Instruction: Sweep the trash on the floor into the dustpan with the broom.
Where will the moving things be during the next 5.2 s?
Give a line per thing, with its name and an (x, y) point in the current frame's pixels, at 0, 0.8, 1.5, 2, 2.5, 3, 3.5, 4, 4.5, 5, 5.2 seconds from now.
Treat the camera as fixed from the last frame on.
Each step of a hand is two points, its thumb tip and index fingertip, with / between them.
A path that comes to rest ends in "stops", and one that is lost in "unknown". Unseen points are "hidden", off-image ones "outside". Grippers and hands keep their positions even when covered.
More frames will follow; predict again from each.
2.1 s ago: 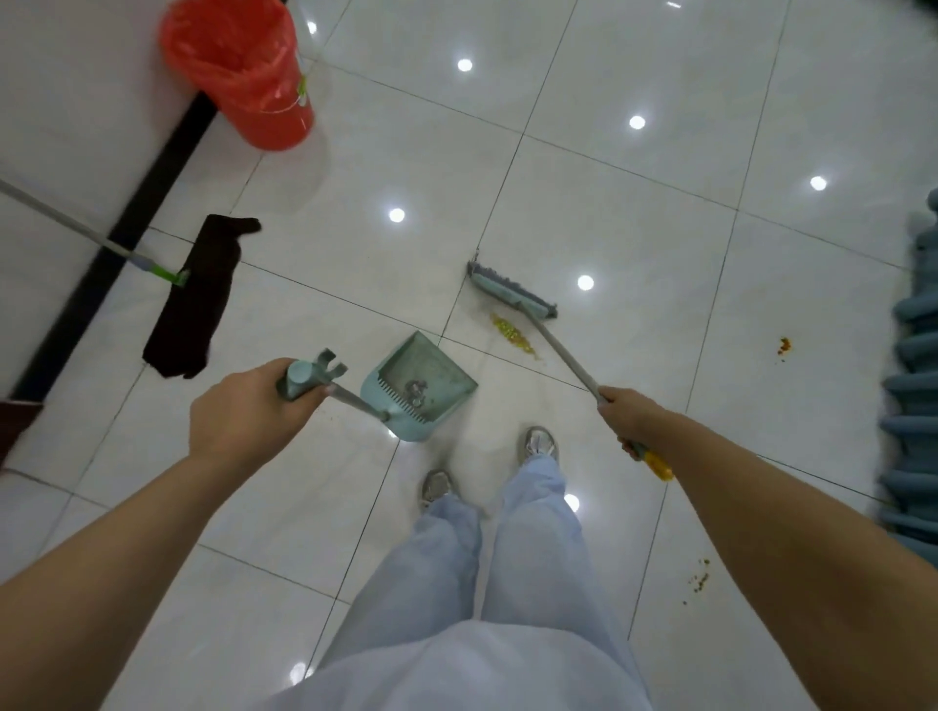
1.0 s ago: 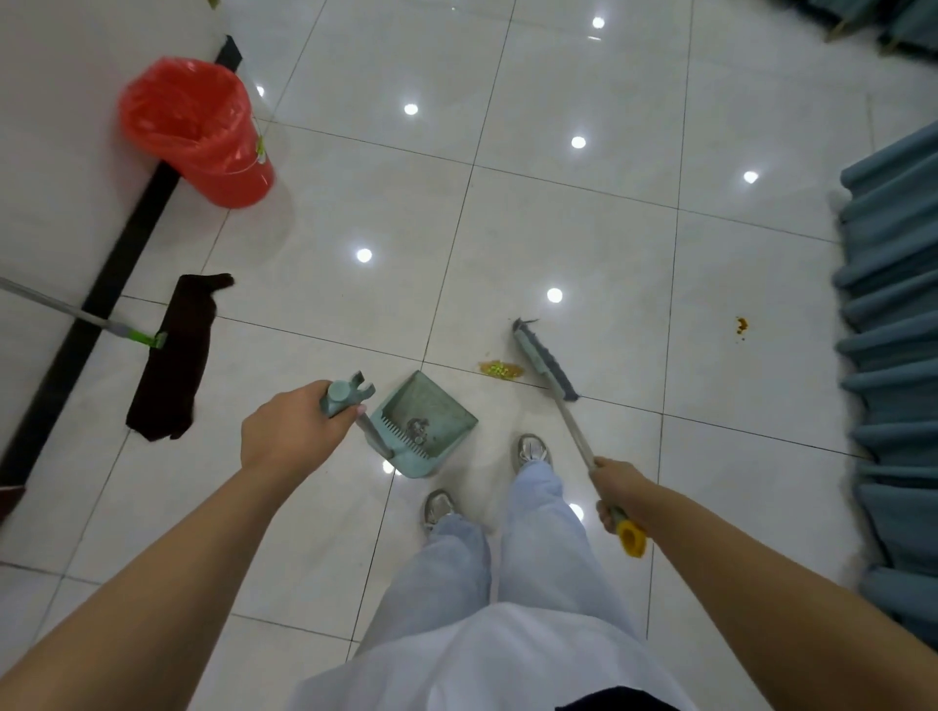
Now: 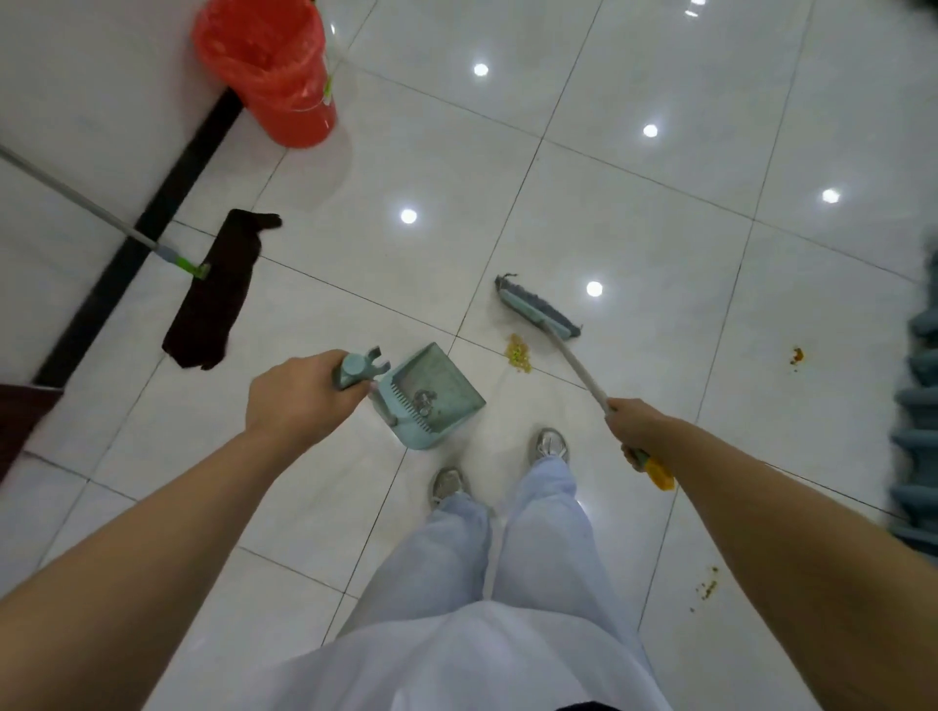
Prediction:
teal broom with yellow handle tip: (572, 359) (631, 355) (691, 373) (657, 394) (649, 440) (619, 459) (628, 443) (556, 542) (603, 499) (664, 387) (647, 397)
teal long-handled dustpan: (424, 396) (463, 417) (570, 471) (566, 459) (550, 461) (521, 493) (500, 523) (452, 583) (460, 585) (523, 497) (526, 502)
small pile of yellow scraps: (517, 353) (517, 353) (517, 353) (517, 353) (522, 408) (538, 460) (515, 491) (468, 550) (473, 549) (537, 465) (537, 472)
left hand: (373, 376)/(352, 368) (395, 402)/(367, 411) (515, 465)/(489, 466) (524, 455)/(500, 462) (505, 461)/(483, 468) (470, 503)/(447, 505) (450, 525)/(429, 527) (399, 578)/(379, 579) (400, 597)/(381, 600) (469, 528)/(446, 526) (473, 535)/(453, 540)
right hand: (616, 413)/(611, 416) (716, 412)/(705, 408) (774, 423)/(756, 411) (726, 475)/(703, 429) (794, 522)/(740, 470) (728, 531)/(678, 482) (748, 535)/(704, 480) (682, 616)/(628, 561) (724, 610)/(683, 540) (741, 472)/(716, 422) (718, 469)/(691, 429)

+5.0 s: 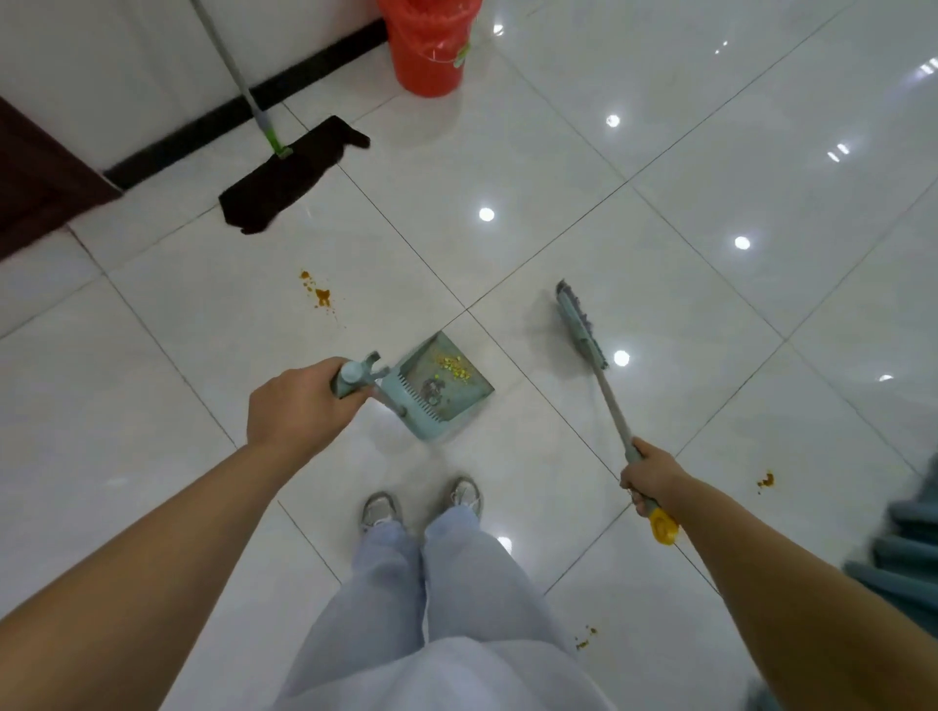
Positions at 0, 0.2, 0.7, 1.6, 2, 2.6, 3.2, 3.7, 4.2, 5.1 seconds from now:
teal broom with yellow handle tip: (605, 390) (588, 396) (513, 436) (424, 513) (408, 478) (339, 524) (304, 578) (395, 458) (368, 497) (191, 693)
teal long-handled dustpan: (429, 387) (431, 395) (378, 451) (271, 518) (220, 542) (183, 577) (129, 615) (177, 564) (212, 544) outside
small pile of yellow scraps: (454, 368) (452, 376) (398, 431) (291, 496) (239, 519) (200, 546) (194, 540) (190, 535) (225, 517) outside
left hand: (372, 382)/(356, 376) (372, 392)/(355, 392) (319, 447)/(302, 450) (220, 494)/(205, 489) (171, 528)/(161, 521) (137, 571)/(126, 568) (72, 595)/(64, 591) (116, 574)/(105, 573) (158, 574)/(147, 568) outside
right hand: (633, 487)/(636, 442) (617, 479)/(614, 442) (571, 531)/(554, 481) (509, 647)/(491, 573) (464, 575)/(453, 513) (443, 647)/(424, 573) (418, 678)/(390, 609) (472, 562)/(458, 501) (445, 575)/(424, 521) outside

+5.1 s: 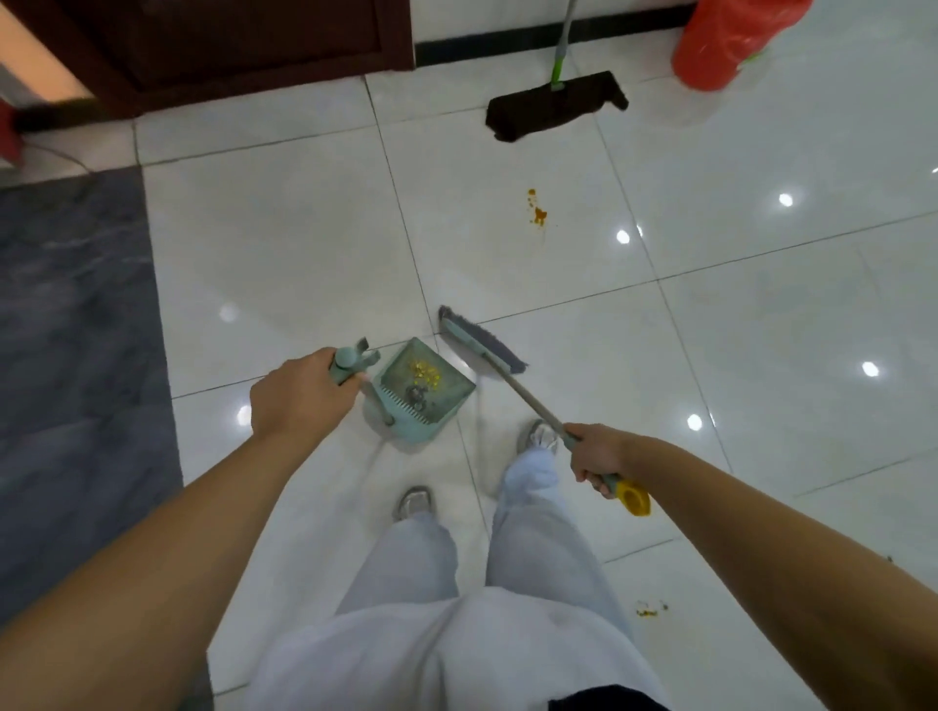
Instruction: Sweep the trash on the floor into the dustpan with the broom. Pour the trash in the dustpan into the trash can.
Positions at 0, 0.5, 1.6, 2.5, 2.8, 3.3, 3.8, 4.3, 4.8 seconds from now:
teal broom with yellow handle tip: (523, 393) (507, 425) (857, 218) outside outside outside outside outside outside
teal long-handled dustpan: (415, 391) (377, 407) (770, 165) outside outside outside outside outside outside
small pile of yellow scraps: (425, 374) (387, 390) (791, 144) outside outside outside outside outside hidden
left hand: (363, 369)/(343, 368) (326, 391)/(312, 397) (710, 118)/(683, 137) outside outside outside outside outside outside
right hand: (583, 471)/(562, 438) (571, 569)/(562, 501) (875, 344)/(873, 303) outside outside outside outside outside outside

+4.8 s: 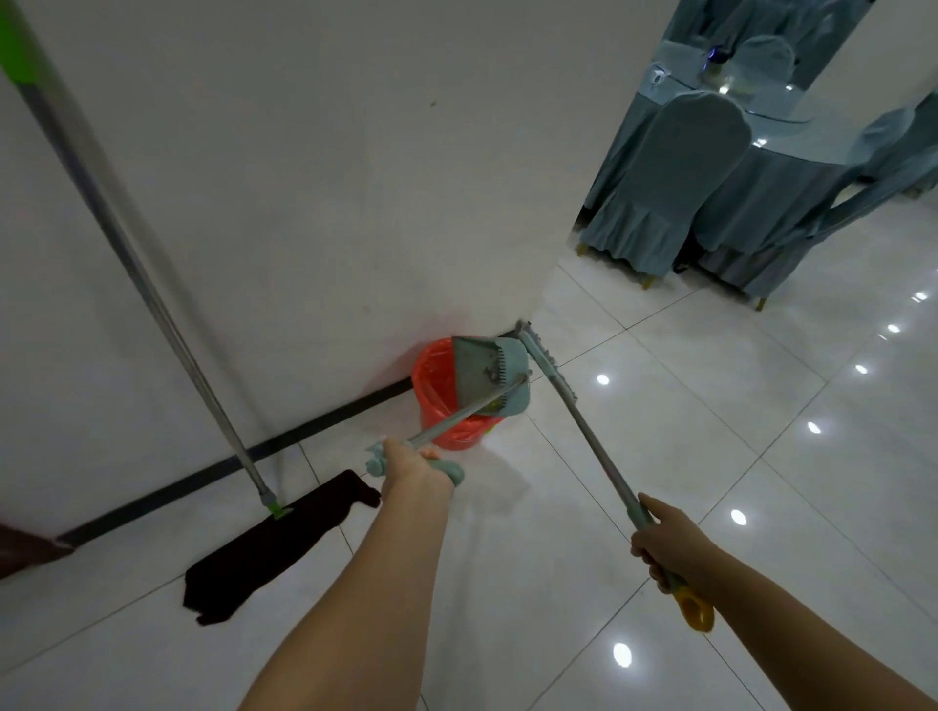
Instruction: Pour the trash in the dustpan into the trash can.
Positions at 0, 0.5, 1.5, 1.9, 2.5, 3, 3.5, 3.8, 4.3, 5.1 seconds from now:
teal broom with yellow handle tip: (589, 435) (577, 429) (588, 461) (580, 448) (572, 459) (573, 455) (584, 462) (599, 468) (648, 503) (726, 664)
teal long-handled dustpan: (485, 380) (479, 378) (478, 407) (478, 406) (481, 418) (482, 413) (481, 415) (491, 424) (526, 468) (660, 675)
left hand: (392, 431)/(411, 447) (408, 456)/(424, 461) (404, 491)/(413, 485) (423, 480)/(424, 481) (406, 481)/(423, 481) (414, 495)/(422, 488) (388, 464)/(409, 479) (413, 412)/(430, 448) (497, 464)/(492, 500) (611, 685)/outside
right hand: (637, 544)/(639, 496) (631, 541)/(629, 496) (653, 590)/(648, 522) (618, 546)/(609, 499) (607, 565)/(602, 515) (611, 580)/(604, 517) (635, 589)/(624, 535) (645, 595)/(638, 546) (690, 631)/(680, 570) outside

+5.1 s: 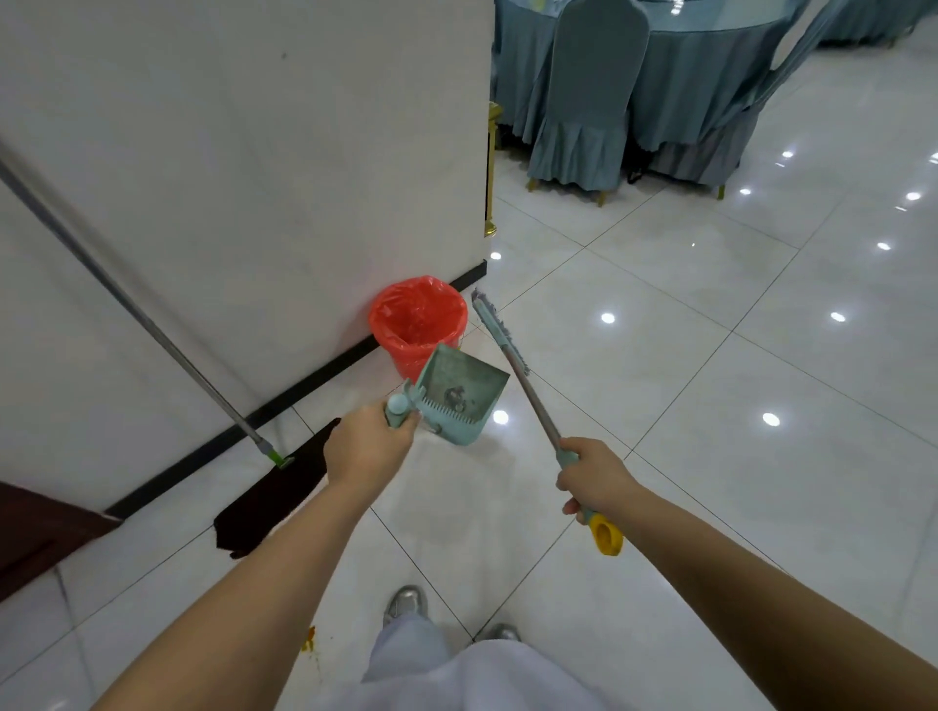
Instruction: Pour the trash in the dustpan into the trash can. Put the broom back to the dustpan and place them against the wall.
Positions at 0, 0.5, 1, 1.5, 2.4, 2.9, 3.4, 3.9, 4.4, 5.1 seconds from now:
teal broom with yellow handle tip: (531, 396) (528, 446) (492, 444) (473, 423) (460, 387) (464, 400) (470, 405) (499, 389) (500, 396) (485, 389)
teal long-handled dustpan: (454, 396) (460, 447) (446, 451) (449, 442) (454, 447) (455, 443) (455, 434) (479, 441) (480, 446) (466, 447)
left hand: (417, 409)/(401, 434) (430, 432)/(418, 449) (410, 401)/(402, 408) (420, 375)/(412, 385) (435, 352)/(446, 337) (425, 349)/(440, 333) (431, 338)/(439, 319) (462, 325)/(471, 318) (481, 337)/(463, 325) (398, 362)/(385, 334)
right hand: (566, 474)/(558, 442) (552, 493)/(541, 475) (480, 430)/(481, 429) (439, 361)/(443, 370) (439, 310)/(423, 317) (426, 373)/(438, 351) (424, 351)/(434, 357) (457, 347)/(461, 341) (467, 352)/(490, 346) (434, 374)/(442, 339)

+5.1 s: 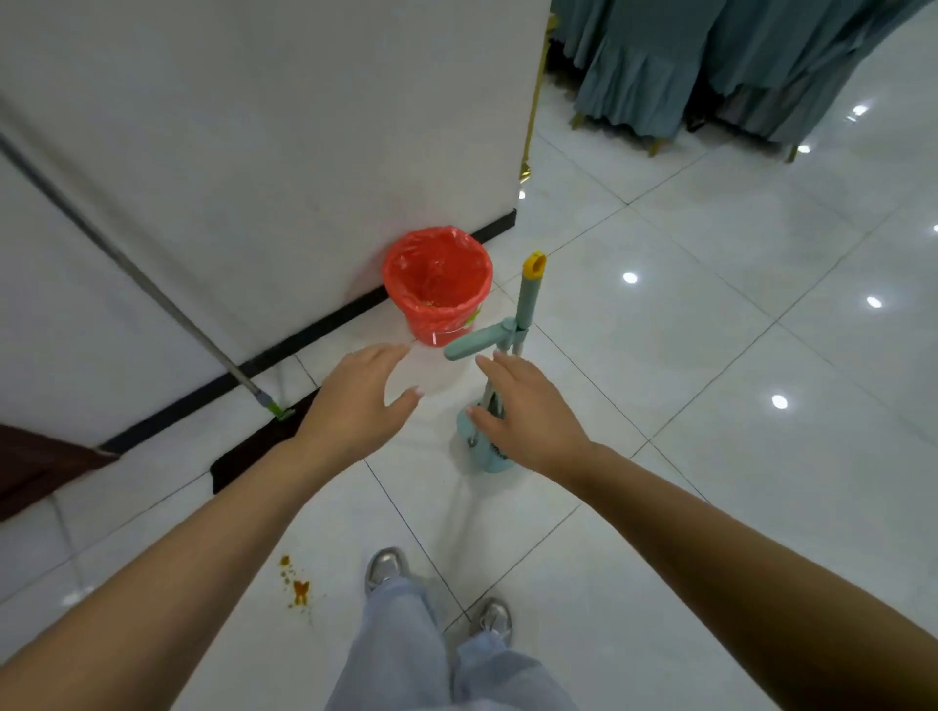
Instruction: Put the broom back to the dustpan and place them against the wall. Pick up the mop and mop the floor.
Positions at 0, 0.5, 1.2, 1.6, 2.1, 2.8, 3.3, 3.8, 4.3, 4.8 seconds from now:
flat mop with green grip and dark cloth: (283, 415) (283, 415) (283, 415) (283, 415) (283, 415) (43, 217) outside outside outside outside
left hand: (421, 384)/(406, 341) (148, 396)/(127, 343) outside outside outside (0, 84)/outside outside outside outside outside
right hand: (463, 402)/(477, 352) (248, 381)/(244, 324) (60, 213)/(45, 163) (61, 132)/(45, 94) (43, 128)/(28, 87) outside outside outside outside outside

